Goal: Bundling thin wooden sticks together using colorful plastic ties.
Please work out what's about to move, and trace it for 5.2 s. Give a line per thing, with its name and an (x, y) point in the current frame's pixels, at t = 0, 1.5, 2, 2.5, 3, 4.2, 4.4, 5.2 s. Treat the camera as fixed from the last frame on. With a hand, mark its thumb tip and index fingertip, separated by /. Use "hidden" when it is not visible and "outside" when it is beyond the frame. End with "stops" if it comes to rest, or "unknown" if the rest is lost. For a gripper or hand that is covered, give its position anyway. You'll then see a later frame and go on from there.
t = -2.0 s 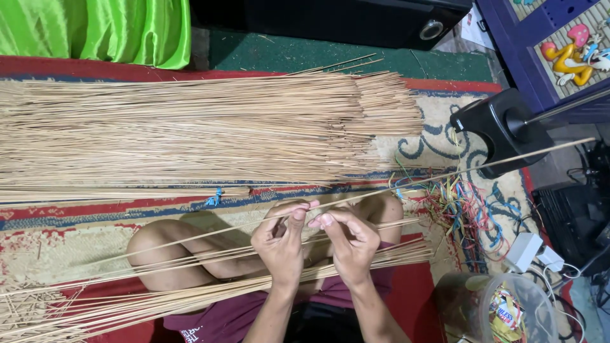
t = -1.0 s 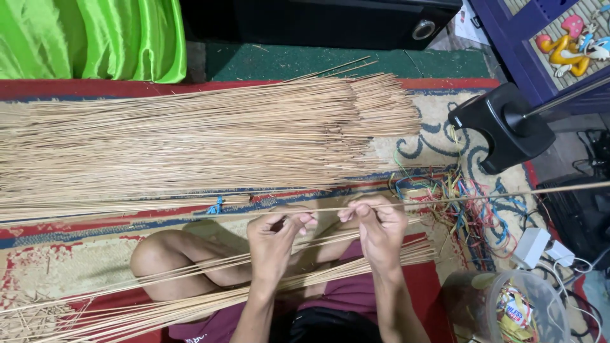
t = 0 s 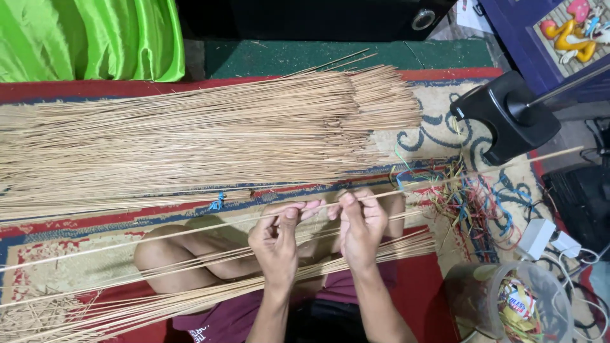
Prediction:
single thin wooden stick: (291, 212) (284, 213) (318, 204) (331, 212) (365, 202) (286, 202) (269, 204) (286, 208)
left hand: (294, 209)/(303, 205) (295, 211)/(286, 211) (280, 208)/(275, 211) (322, 213)/(323, 208) (255, 200)/(266, 197) (288, 201)/(283, 200) (290, 201)/(288, 199) (290, 206)/(287, 205)
right hand: (346, 196)/(347, 203) (345, 196)/(337, 200) (334, 213)/(331, 212) (364, 211)/(350, 213) (378, 203)/(366, 204) (356, 201)/(356, 187) (348, 204)/(346, 192) (361, 200)/(352, 201)

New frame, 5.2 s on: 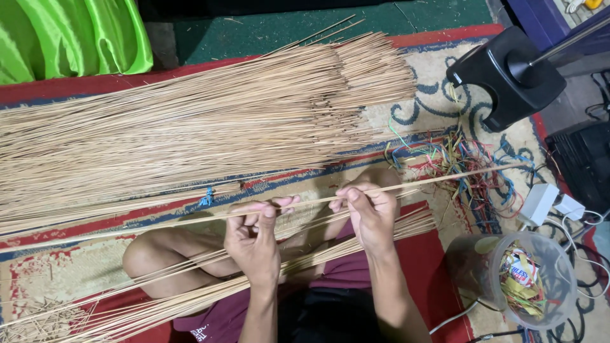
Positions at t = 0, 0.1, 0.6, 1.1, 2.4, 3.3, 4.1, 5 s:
single thin wooden stick: (267, 209) (265, 209) (241, 236) (252, 215) (243, 213) (222, 217) (230, 214) (225, 220)
left hand: (270, 209)/(267, 207) (268, 208)/(265, 207) (301, 221)/(300, 218) (289, 207)/(283, 203) (265, 209)/(262, 198) (270, 207)/(271, 206) (268, 214)/(279, 217) (276, 206)/(285, 204)
right hand: (349, 192)/(340, 192) (353, 196)/(345, 193) (336, 198)/(339, 202) (343, 198)/(335, 195) (339, 200)/(332, 193) (334, 204)/(327, 197) (356, 193)/(350, 189) (334, 195)/(324, 193)

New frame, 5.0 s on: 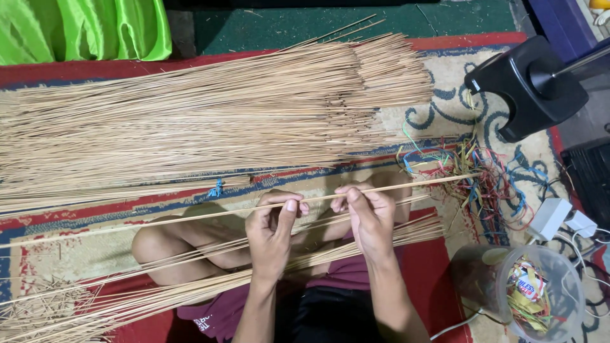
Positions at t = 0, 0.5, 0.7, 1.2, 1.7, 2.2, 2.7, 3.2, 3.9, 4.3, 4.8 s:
single thin wooden stick: (240, 211) (239, 203) (237, 208) (235, 211) (229, 202) (226, 195) (213, 199) (192, 209) (201, 229) (205, 219) (205, 223)
left hand: (292, 200)/(301, 199) (297, 193)/(306, 192) (308, 204)/(299, 198) (325, 213)/(321, 199) (305, 198)/(310, 186) (289, 193)/(282, 181) (296, 192)/(290, 187) (302, 200)/(298, 195) (301, 208)/(296, 206) (295, 209)/(289, 206) (294, 208)/(287, 205)
right hand: (349, 193)/(339, 191) (349, 193)/(346, 187) (348, 197)/(344, 190) (347, 198)/(342, 191) (357, 189)/(348, 183) (359, 188)/(354, 181) (353, 191)/(347, 186) (349, 199)/(335, 193) (367, 197)/(359, 195) (375, 215)/(361, 203) (362, 212)/(353, 198)

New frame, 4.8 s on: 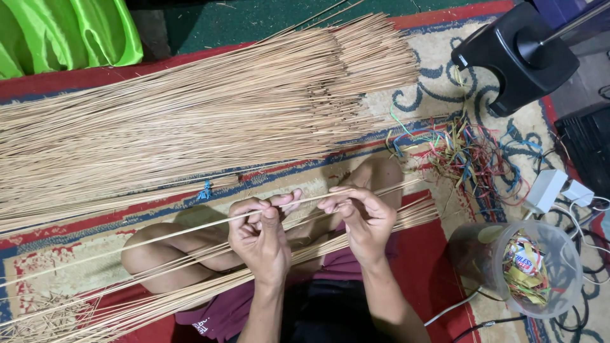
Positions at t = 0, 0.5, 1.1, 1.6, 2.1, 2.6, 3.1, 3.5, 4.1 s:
single thin wooden stick: (179, 233) (181, 246) (179, 219) (174, 211) (179, 210) (179, 215) (179, 221) (180, 220) (179, 227)
left hand: (272, 208)/(264, 206) (285, 207)/(281, 207) (270, 196)/(268, 198) (273, 195)/(269, 193) (280, 200)/(277, 197) (276, 199)/(274, 198) (280, 202)/(276, 201) (272, 201)/(270, 200) (275, 207)/(272, 206)
right hand: (342, 207)/(335, 193) (351, 188)/(338, 192) (344, 195)/(343, 185) (337, 189)/(336, 194) (368, 184)/(343, 194) (344, 200)/(337, 196) (342, 202)/(341, 198) (349, 200)/(338, 193) (347, 204)/(345, 199)

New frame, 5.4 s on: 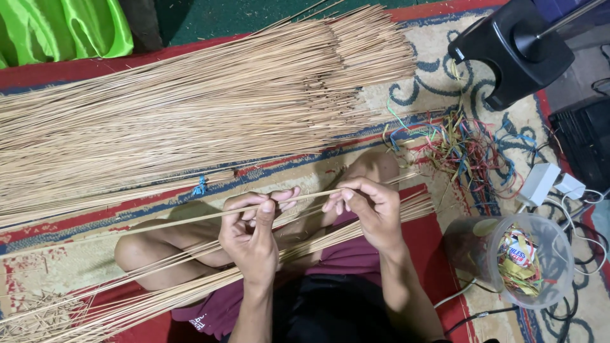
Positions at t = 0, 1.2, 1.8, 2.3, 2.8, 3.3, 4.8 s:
single thin wooden stick: (173, 223) (176, 220) (166, 216) (168, 229) (168, 225) (153, 218) (164, 221)
left hand: (268, 201)/(265, 202) (275, 199)/(271, 196) (271, 196)/(264, 190) (281, 197)/(278, 194) (271, 195)/(265, 192) (256, 195)/(252, 192) (267, 189)/(262, 193)
right hand: (344, 193)/(335, 195) (340, 187)/(335, 179) (345, 191)/(340, 174) (342, 177)/(339, 173) (345, 174)/(332, 159) (330, 179)/(326, 176) (326, 182)/(319, 186)

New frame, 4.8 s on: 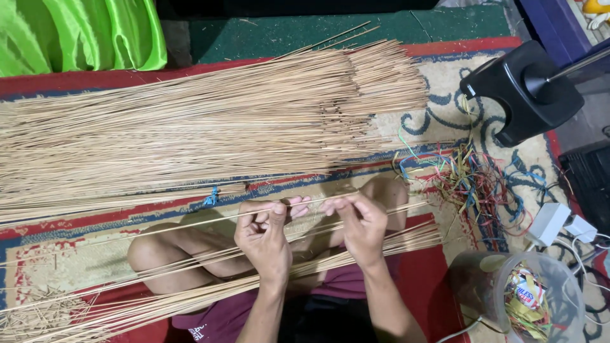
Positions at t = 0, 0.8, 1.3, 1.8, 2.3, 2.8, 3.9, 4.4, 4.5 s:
left hand: (281, 204)/(275, 208) (264, 194)/(265, 192) (271, 204)/(278, 235) (278, 257)/(275, 232) (271, 259)/(270, 261) (267, 249)/(267, 253) (275, 242)/(279, 242) (275, 250)/(278, 250) (270, 250)/(273, 250)
right hand: (337, 202)/(329, 206) (333, 195)/(328, 196) (354, 191)/(368, 200) (376, 217)/(396, 215) (359, 224)/(357, 217) (362, 218)/(357, 217) (362, 217)/(355, 213) (358, 221)/(355, 220) (358, 221)/(356, 220)

